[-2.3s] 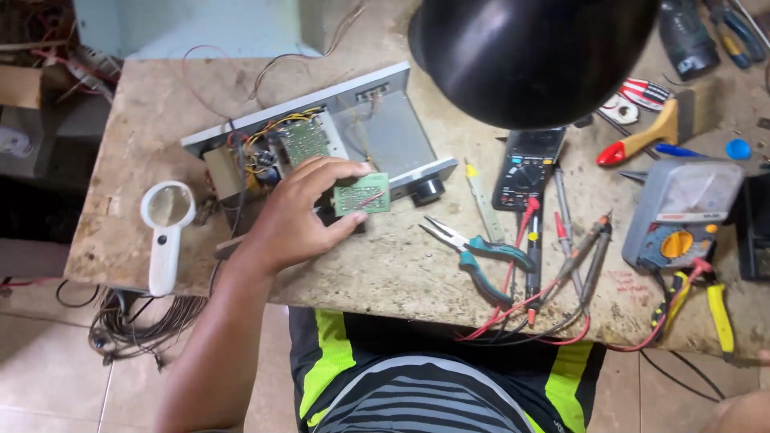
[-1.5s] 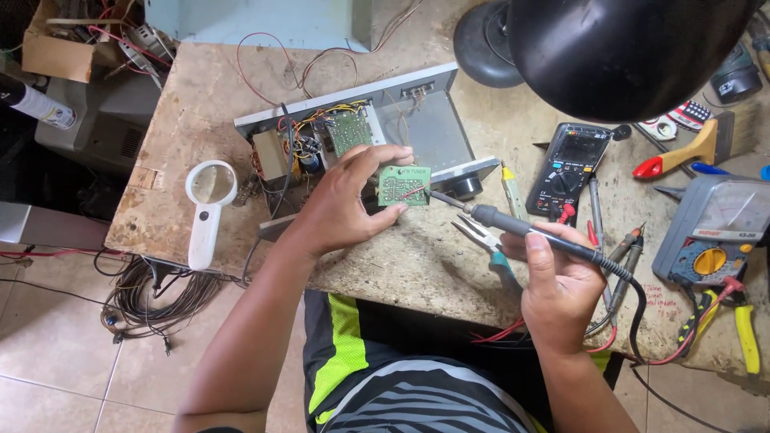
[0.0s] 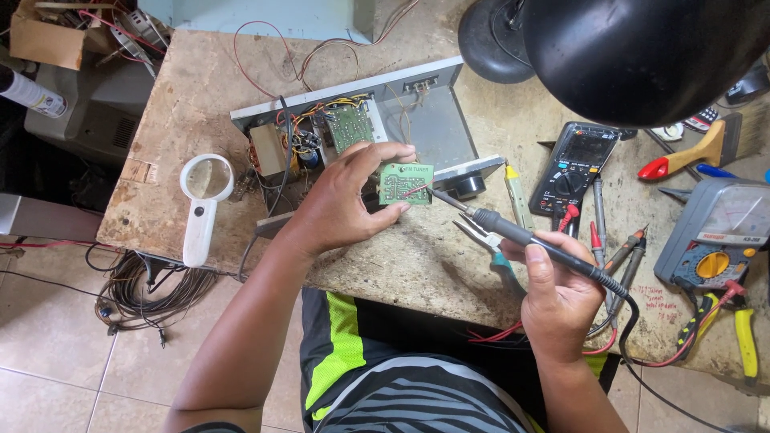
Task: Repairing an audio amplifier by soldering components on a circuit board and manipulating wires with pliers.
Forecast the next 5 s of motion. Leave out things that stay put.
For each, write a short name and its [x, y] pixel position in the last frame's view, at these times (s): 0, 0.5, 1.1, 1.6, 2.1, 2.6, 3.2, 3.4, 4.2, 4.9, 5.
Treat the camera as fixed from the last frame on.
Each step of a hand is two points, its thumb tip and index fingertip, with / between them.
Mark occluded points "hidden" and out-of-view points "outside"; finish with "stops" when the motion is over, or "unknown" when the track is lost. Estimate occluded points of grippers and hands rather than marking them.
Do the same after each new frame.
soldering iron: [517, 233] [519, 233] [525, 235] [767, 303] [501, 281] [487, 273] [507, 276] [597, 305] outside hidden hidden
right hand: [532, 250]/[540, 237] [532, 248]/[539, 233] [544, 255]/[548, 243] outside/[769, 341] [497, 303]/[502, 289] [483, 291]/[488, 279] [497, 294]/[510, 284] [596, 320]/[613, 312] outside [662, 274]/[677, 267] [544, 266]/[552, 255]

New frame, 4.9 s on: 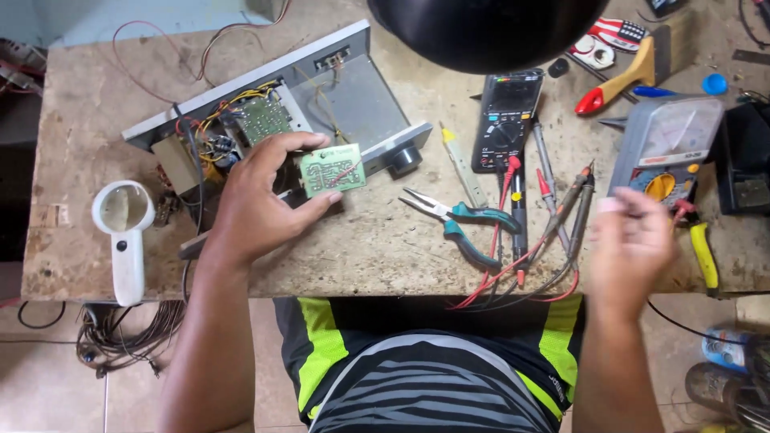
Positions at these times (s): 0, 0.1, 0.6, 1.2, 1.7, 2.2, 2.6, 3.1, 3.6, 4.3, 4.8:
small green circuit board: [332, 171] [333, 170] [331, 168] [324, 171] [321, 170] [320, 172] [319, 172] [319, 172] [322, 171] [317, 170] [315, 169]
left hand: [336, 197]/[323, 140] [335, 197]/[323, 140] [333, 196]/[324, 140] [322, 196]/[321, 142] [320, 196]/[319, 141] [321, 196]/[317, 142] [321, 198]/[316, 143] [321, 198]/[317, 145] [325, 199]/[318, 148] [322, 199]/[307, 130] [323, 199]/[302, 124]
right hand: [612, 208]/[624, 199] [496, 226]/[501, 212] [392, 212]/[395, 209] [389, 229]/[397, 226] [386, 235]/[394, 227] [383, 241]/[388, 235] [383, 245]/[391, 239] [379, 251]/[387, 242] [391, 245]/[390, 237] [390, 188]/[387, 186] [364, 165]/[365, 162]

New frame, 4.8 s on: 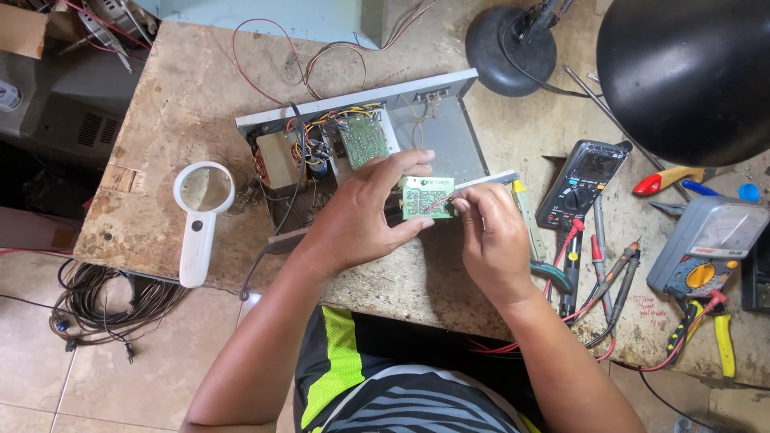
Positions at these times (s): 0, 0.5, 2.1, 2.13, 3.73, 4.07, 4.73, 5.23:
left hand: [424, 225]/[431, 155] [427, 228]/[432, 158] [435, 238]/[441, 177] [435, 237]/[441, 177] unknown
right hand: [458, 200]/[457, 197] [457, 200]/[461, 203] [460, 199]/[459, 205] [459, 198]/[458, 206] outside outside [473, 187]/[468, 178] [472, 187]/[467, 178]

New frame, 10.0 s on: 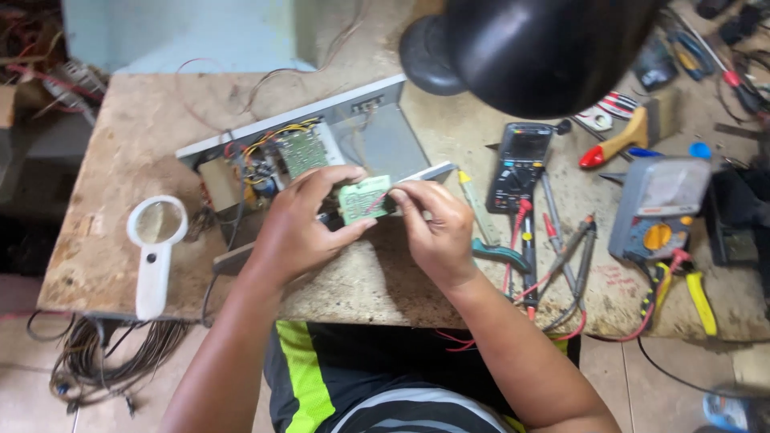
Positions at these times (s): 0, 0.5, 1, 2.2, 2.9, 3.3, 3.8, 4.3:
small green circuit board: [365, 201] [369, 196] [365, 198] [349, 176] [339, 135] [360, 164] [358, 168] [364, 179]
left hand: [370, 224]/[362, 171] [373, 217]/[356, 174] [371, 218]/[358, 175] [328, 148]/[336, 161] [353, 154]/[333, 122] [363, 133]/[354, 131] [347, 124]/[342, 117] [361, 140]/[361, 126]
right hand: [392, 193]/[390, 190] [395, 192]/[392, 189] [397, 191]/[393, 185] [411, 259]/[413, 254] [407, 188]/[408, 188] [400, 177]/[398, 174] [375, 183]/[375, 180] [392, 182]/[391, 180]

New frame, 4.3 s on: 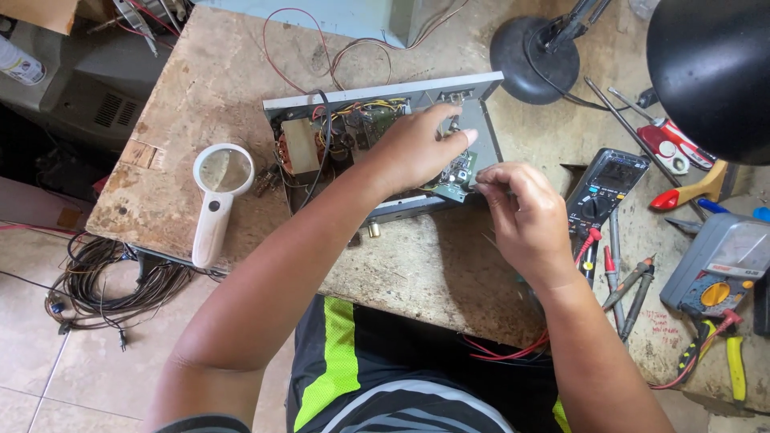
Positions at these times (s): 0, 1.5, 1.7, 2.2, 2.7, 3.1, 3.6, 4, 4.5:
teal-handled long-nose pliers: [579, 281] [579, 281] [579, 281] [579, 281] [537, 272] [531, 254] [549, 235] [544, 226] [540, 226]
left hand: [465, 131]/[458, 116] [440, 190]/[453, 187] [451, 187]/[456, 181] [460, 185]/[451, 187] [452, 186]/[444, 197] [456, 190]/[447, 199] [448, 193]/[446, 202] stops
right hand: [481, 181]/[482, 179] [469, 183]/[489, 183] [470, 186]/[497, 187] [503, 213]/[514, 208] [548, 296]/[556, 287] [552, 266]/[557, 293] [539, 260]/[563, 256] [532, 252]/[563, 253] [527, 251]/[560, 253]

